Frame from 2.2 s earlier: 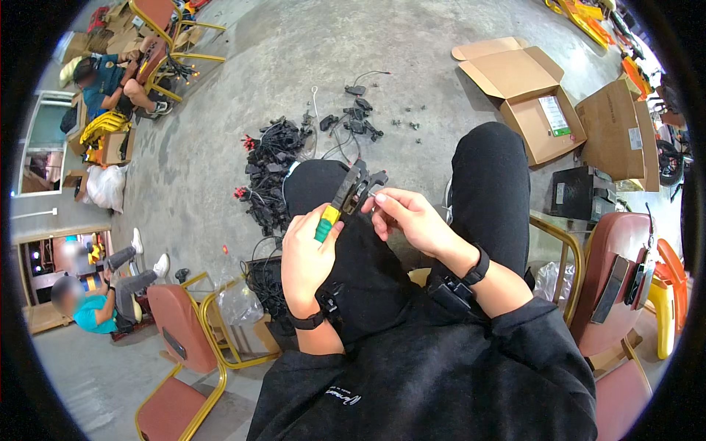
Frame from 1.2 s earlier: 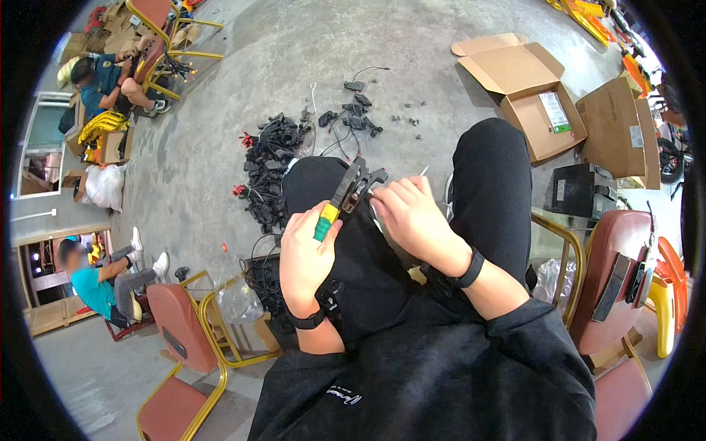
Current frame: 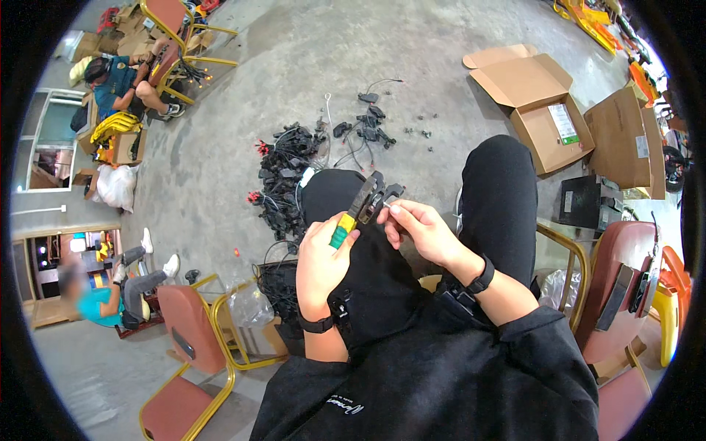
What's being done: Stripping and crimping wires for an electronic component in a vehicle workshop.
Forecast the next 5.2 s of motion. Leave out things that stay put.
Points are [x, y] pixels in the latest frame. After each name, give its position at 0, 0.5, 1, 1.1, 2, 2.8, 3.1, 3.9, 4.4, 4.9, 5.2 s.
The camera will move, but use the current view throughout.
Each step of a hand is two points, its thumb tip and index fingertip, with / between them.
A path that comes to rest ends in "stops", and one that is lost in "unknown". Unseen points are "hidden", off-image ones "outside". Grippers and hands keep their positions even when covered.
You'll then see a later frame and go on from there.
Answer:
black brake caliper component: [382, 201] [378, 189] stops
silver L-shaped hex key: [397, 214] [401, 203] [412, 190] [413, 191] [394, 214] [413, 190] [414, 189] [392, 203] [409, 194] stops
right hand: [390, 210]/[380, 225] [389, 204]/[389, 196] [389, 201]/[390, 193] [389, 204]/[389, 195] [389, 188]/[377, 209] [388, 204]/[389, 195] [389, 205]/[389, 193] [384, 194]/[378, 206] [383, 203]/[386, 199] stops

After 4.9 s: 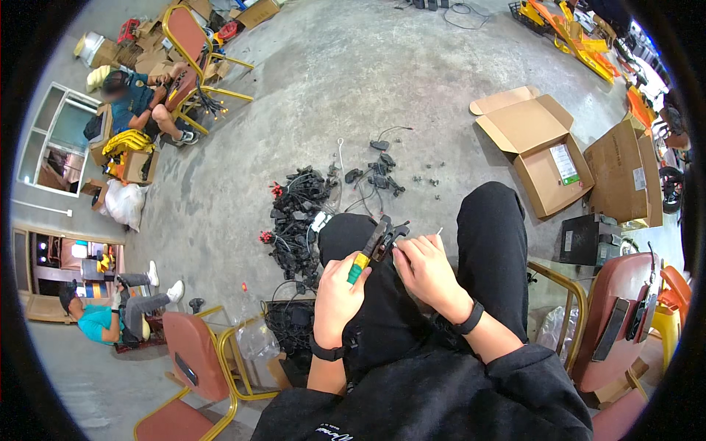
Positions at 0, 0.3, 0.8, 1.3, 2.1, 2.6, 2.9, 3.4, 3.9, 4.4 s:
silver L-shaped hex key: [418, 247] [417, 247] [417, 247] [421, 246] [424, 238] [408, 250] [421, 242] [403, 249] [424, 237] [405, 252]
right hand: [395, 254]/[399, 250] [395, 255]/[398, 249] [398, 250]/[401, 248] [399, 248]/[402, 245] [399, 250]/[401, 244] [396, 243]/[392, 249] [396, 245]/[400, 241] [394, 241]/[389, 251] [397, 246]/[401, 241] [394, 239]/[389, 254]

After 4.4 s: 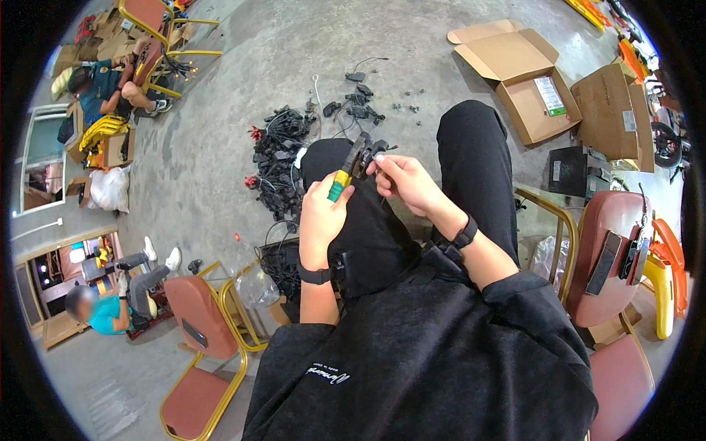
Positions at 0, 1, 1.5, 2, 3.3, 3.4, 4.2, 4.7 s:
pliers with green and yellow handles: [342, 178] [342, 176] [346, 175] [352, 168] [388, 183] [387, 182] [370, 202] [372, 196]
black brake caliper component: [371, 155] [372, 154] [374, 151] [378, 147] [421, 165] [420, 164] [398, 182] [399, 176]
silver L-shaped hex key: [387, 173] [404, 163] [407, 161] [392, 182] [445, 183] [443, 181] [419, 193] [428, 179]
left hand: [352, 186]/[338, 173] [351, 186]/[339, 173] [352, 186]/[341, 173] [357, 180]/[346, 164] [394, 194]/[382, 179] [394, 194]/[382, 179] [379, 210]/[368, 199] [379, 205]/[369, 194]
right hand: [375, 161]/[372, 176] [379, 168]/[381, 161] [379, 166]/[383, 161] [385, 151]/[377, 165] [434, 176]/[430, 181] [433, 178]/[430, 181] [412, 197]/[412, 190] [411, 192]/[411, 185]

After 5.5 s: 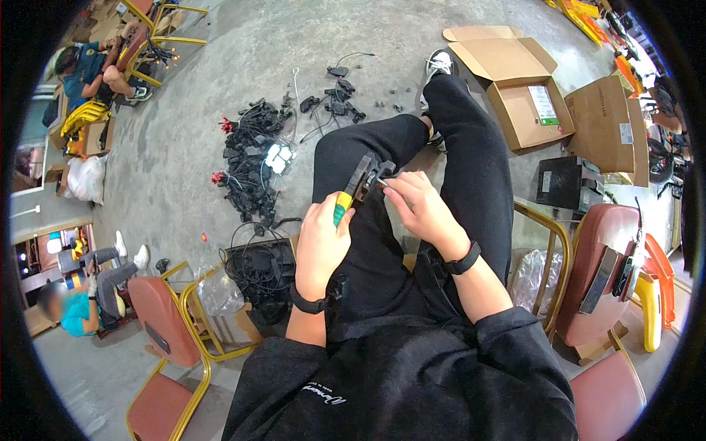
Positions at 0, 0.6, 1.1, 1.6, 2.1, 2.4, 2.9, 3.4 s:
silver L-shaped hex key: [396, 190] [395, 189] [394, 190] [396, 193] [404, 206] [398, 194] [399, 206] [396, 191]
right hand: [387, 195]/[387, 188] [385, 192]/[384, 191] [388, 192]/[386, 190] [394, 183]/[380, 197] [400, 175]/[386, 193] [394, 178]/[382, 193] [384, 176]/[376, 197] [368, 200]/[374, 190]

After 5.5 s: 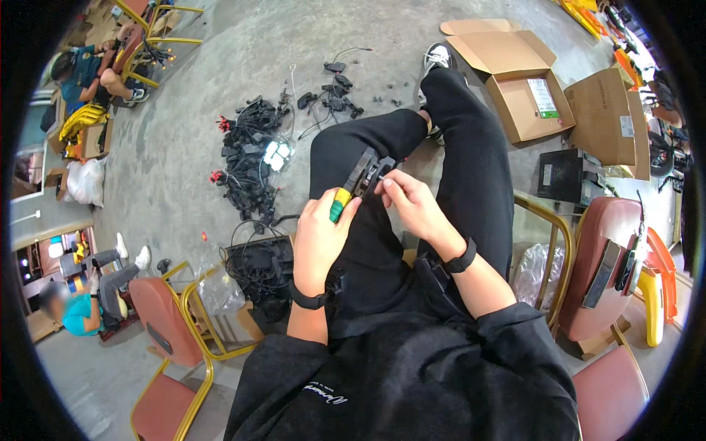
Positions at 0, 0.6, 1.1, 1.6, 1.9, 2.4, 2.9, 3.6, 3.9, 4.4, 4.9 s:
silver L-shaped hex key: [393, 187] [393, 189] [393, 186] [394, 193] [393, 185] [407, 181] [405, 180] [393, 187] stops

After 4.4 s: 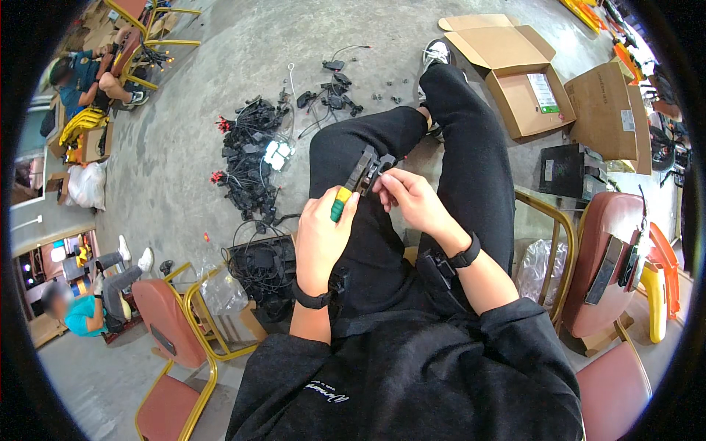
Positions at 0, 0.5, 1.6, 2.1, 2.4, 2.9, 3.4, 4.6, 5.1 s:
silver L-shaped hex key: [393, 186] [395, 183] [407, 178] [394, 189] [393, 191] [391, 184] [395, 184] [392, 189] [400, 183]
right hand: [381, 179]/[377, 192] [383, 182]/[384, 179] [383, 186]/[384, 180] [384, 173]/[377, 193] [385, 174]/[376, 192] [381, 187]/[380, 178] [381, 187]/[381, 177] [382, 178]/[371, 195] [381, 188]/[382, 183]

